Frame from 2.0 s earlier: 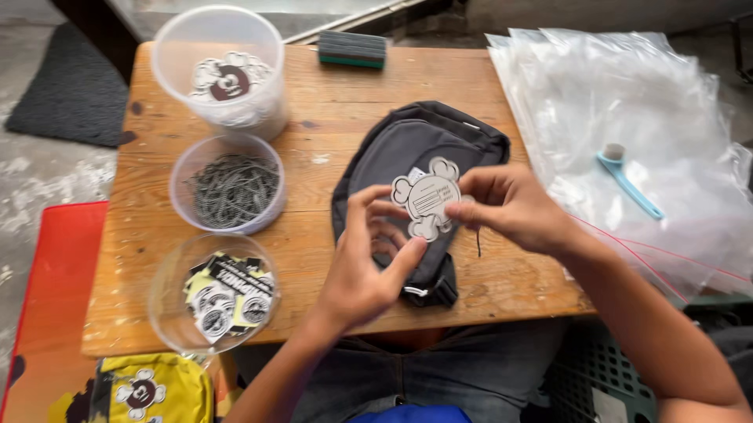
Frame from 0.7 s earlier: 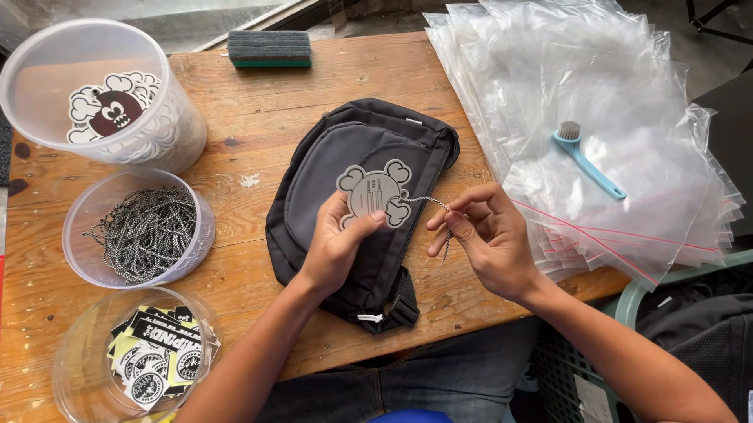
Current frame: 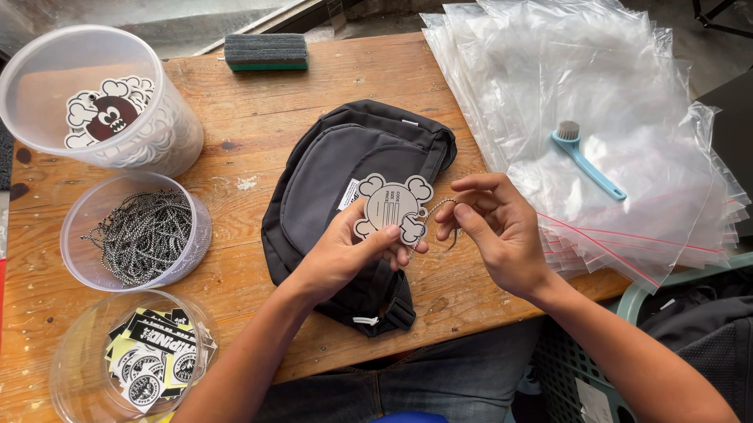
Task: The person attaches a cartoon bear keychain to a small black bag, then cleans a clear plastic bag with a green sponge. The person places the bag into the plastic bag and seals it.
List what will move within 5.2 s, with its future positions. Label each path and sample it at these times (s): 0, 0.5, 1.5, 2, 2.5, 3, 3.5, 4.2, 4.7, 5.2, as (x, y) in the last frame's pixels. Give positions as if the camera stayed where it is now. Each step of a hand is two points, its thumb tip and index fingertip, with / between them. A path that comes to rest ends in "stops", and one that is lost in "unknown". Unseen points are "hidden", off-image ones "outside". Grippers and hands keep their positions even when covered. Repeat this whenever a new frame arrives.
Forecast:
skull and crossbones cartoon tag: (392, 208) (389, 211) (401, 232) (403, 234) (403, 235) (404, 237) (404, 237) (397, 246) (393, 251) (381, 226)
black and white tag cord: (451, 206) (446, 242) (447, 243) (446, 243) (439, 241) (434, 236) (424, 227) (437, 236) (434, 229) (434, 228)
left hand: (395, 230)/(397, 221) (405, 237)/(400, 230) (417, 237)/(401, 240) (416, 239)/(398, 241) (415, 243)/(397, 241) (413, 242)/(399, 239) (414, 240)/(400, 240) (393, 249)/(392, 243) (398, 254)/(384, 239) (383, 235)/(372, 223)
right hand: (460, 208)/(456, 187) (423, 240)/(429, 220) (436, 240)/(442, 252) (437, 240)/(444, 255) (428, 237)/(430, 242) (426, 237)/(432, 247) (426, 232)/(432, 231) (436, 247)/(422, 237) (445, 211)/(438, 208) (449, 204)/(439, 208)

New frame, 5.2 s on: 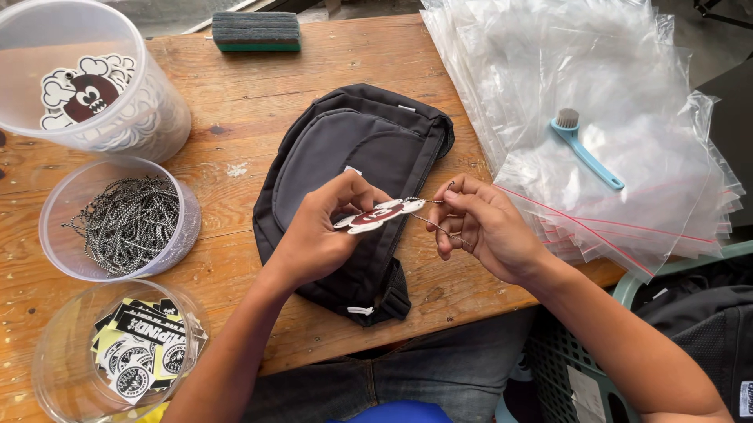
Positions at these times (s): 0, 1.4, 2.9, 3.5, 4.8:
skull and crossbones cartoon tag: (379, 215) (374, 248) (370, 251) (368, 248) (373, 252)
black and white tag cord: (433, 217) (389, 263) hidden (361, 284) (389, 265)
left hand: (381, 224)/(369, 211) (367, 321)/(369, 298) (359, 291)/(353, 301) (357, 276)/(345, 283) (363, 285)/(349, 295)
right hand: (448, 193)/(438, 197) (391, 261)/(384, 260) (369, 281)/(366, 284) (371, 286)/(364, 287) (374, 300)/(378, 308)

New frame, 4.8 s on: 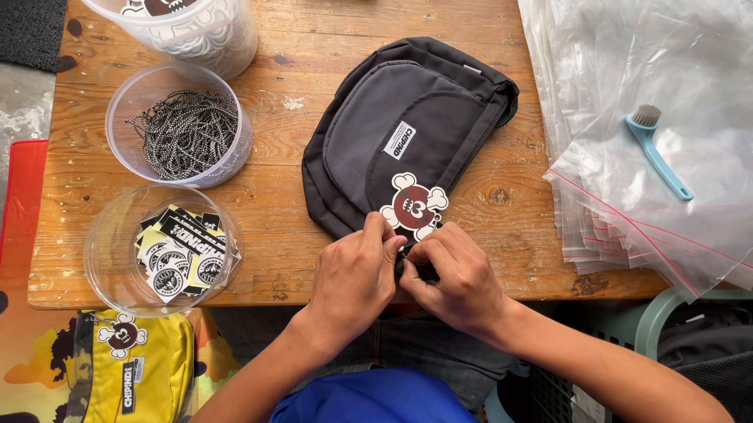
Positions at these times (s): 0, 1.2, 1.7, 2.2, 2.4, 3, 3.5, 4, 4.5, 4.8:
black and white tag cord: (433, 223) hidden hidden (427, 236) (427, 238) (423, 244) (425, 243) (420, 241) (420, 242) (422, 249)
left hand: (404, 237)/(387, 244) (398, 256)/(402, 251) (399, 257)/(398, 255) (402, 248)/(403, 248) (402, 242)/(404, 242) (407, 231)/(408, 232) (420, 237)/(421, 235) (418, 239)/(405, 228) (418, 241)/(407, 232) (417, 243)/(414, 233)
right hand: (411, 254)/(413, 262) (411, 252)/(406, 259) (417, 256)/(409, 252) (448, 217)/(438, 213) (442, 225)/(435, 225) (444, 236)/(442, 240) (435, 235)/(429, 220) (431, 236)/(422, 233) (428, 241)/(423, 241) (434, 246)/(427, 253)

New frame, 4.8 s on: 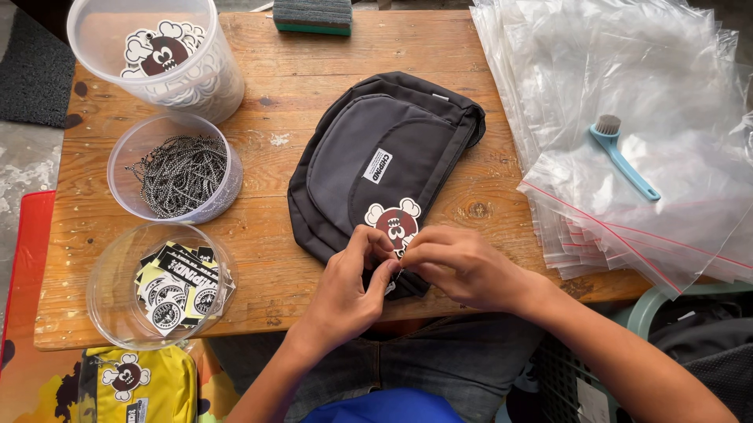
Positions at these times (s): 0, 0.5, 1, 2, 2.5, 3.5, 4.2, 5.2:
left hand: (395, 261)/(391, 251) (399, 263)/(400, 257) (397, 273)/(398, 256) (396, 270)/(396, 256) (395, 261)/(400, 263) (394, 262)/(394, 274) (404, 271)/(404, 279) (402, 267)/(399, 265)
right hand: (410, 262)/(403, 269) (407, 265)/(409, 268) (406, 267)/(409, 269) (406, 265)/(410, 265) (407, 257)/(406, 265) (406, 272)/(412, 270) (409, 259)/(418, 279) (410, 264)/(414, 265)

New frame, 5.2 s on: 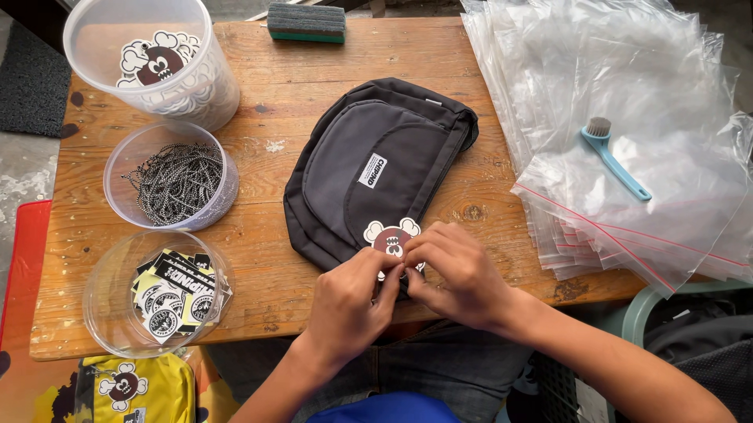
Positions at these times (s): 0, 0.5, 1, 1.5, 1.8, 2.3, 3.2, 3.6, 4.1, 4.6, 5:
skull and crossbones cartoon tag: (393, 246) (393, 246) (393, 246) (393, 246) (392, 246) (391, 247) (391, 254) (393, 243) (363, 224) (363, 224) (346, 218)
black and white tag cord: (402, 270) (404, 269) (404, 268) (404, 266) (404, 265) (399, 266) (375, 276) (375, 276) (375, 276) (375, 276) (335, 272)
left hand: (398, 268)/(396, 267) (398, 262)/(393, 273) (400, 263)/(399, 277) (395, 261)/(393, 270) (397, 262)/(395, 266) (392, 258)/(391, 262) (375, 264)/(373, 259) (370, 265)/(368, 245) (351, 270)/(351, 252) (353, 290)/(339, 277) (333, 282)/(307, 249)
right hand: (406, 265)/(410, 265) (404, 263)/(411, 263) (409, 259)/(412, 265) (415, 262)/(410, 258) (412, 259)/(413, 259) (405, 257)/(405, 257) (404, 264)/(404, 228) (410, 245)/(409, 215) (416, 227)/(410, 199) (424, 141)/(439, 94) (436, 136)/(448, 111)

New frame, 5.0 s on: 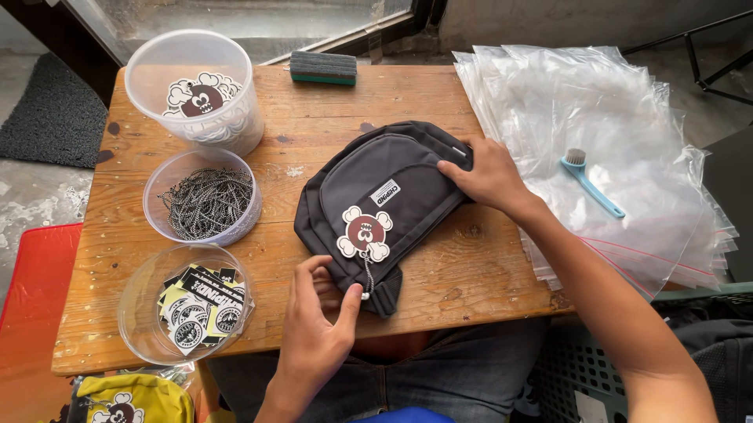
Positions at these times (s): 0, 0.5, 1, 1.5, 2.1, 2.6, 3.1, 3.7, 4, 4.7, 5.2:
skull and crossbones cartoon tag: (365, 234) (358, 223) (363, 196) (363, 198) (472, 197) (693, 347) (676, 373) stops
black and white tag cord: (368, 274) (337, 248) (329, 193) (328, 196) (441, 189) (660, 326) (641, 344) (641, 344) (641, 344) (641, 344) hidden
small black bag: (379, 208) (406, 218) (398, 227) (401, 223) (526, 226) outside outside (704, 373) stops
small light blue brush: (589, 186) (589, 186) (589, 186) (589, 186) (589, 186) (589, 186) (589, 186) (581, 177) (578, 174) (549, 136) (434, 92)
clear plastic zip bag: (608, 184) (608, 184) (608, 184) (608, 184) (608, 184) (608, 184) (608, 184) (608, 184) (595, 168) (502, 174) (382, 197)
left hand: (357, 290)/(332, 260) (338, 271)/(296, 239) (342, 225)/(298, 199) (334, 212)/(312, 194) (435, 213)/(411, 190) (678, 347)/(660, 312) (582, 287)/(576, 271) (520, 227)/(540, 210) (522, 222)/(537, 214) (408, 220)/(434, 200) (330, 304)/(339, 277)
right hand: (441, 164)/(450, 144) (480, 208)/(495, 222) (471, 254)/(460, 274) (468, 270)/(468, 242) (596, 306)/(600, 261) outside outside (585, 196)/(601, 194) (586, 192)/(593, 192) (575, 146)/(572, 155) (455, 112)/(452, 100)

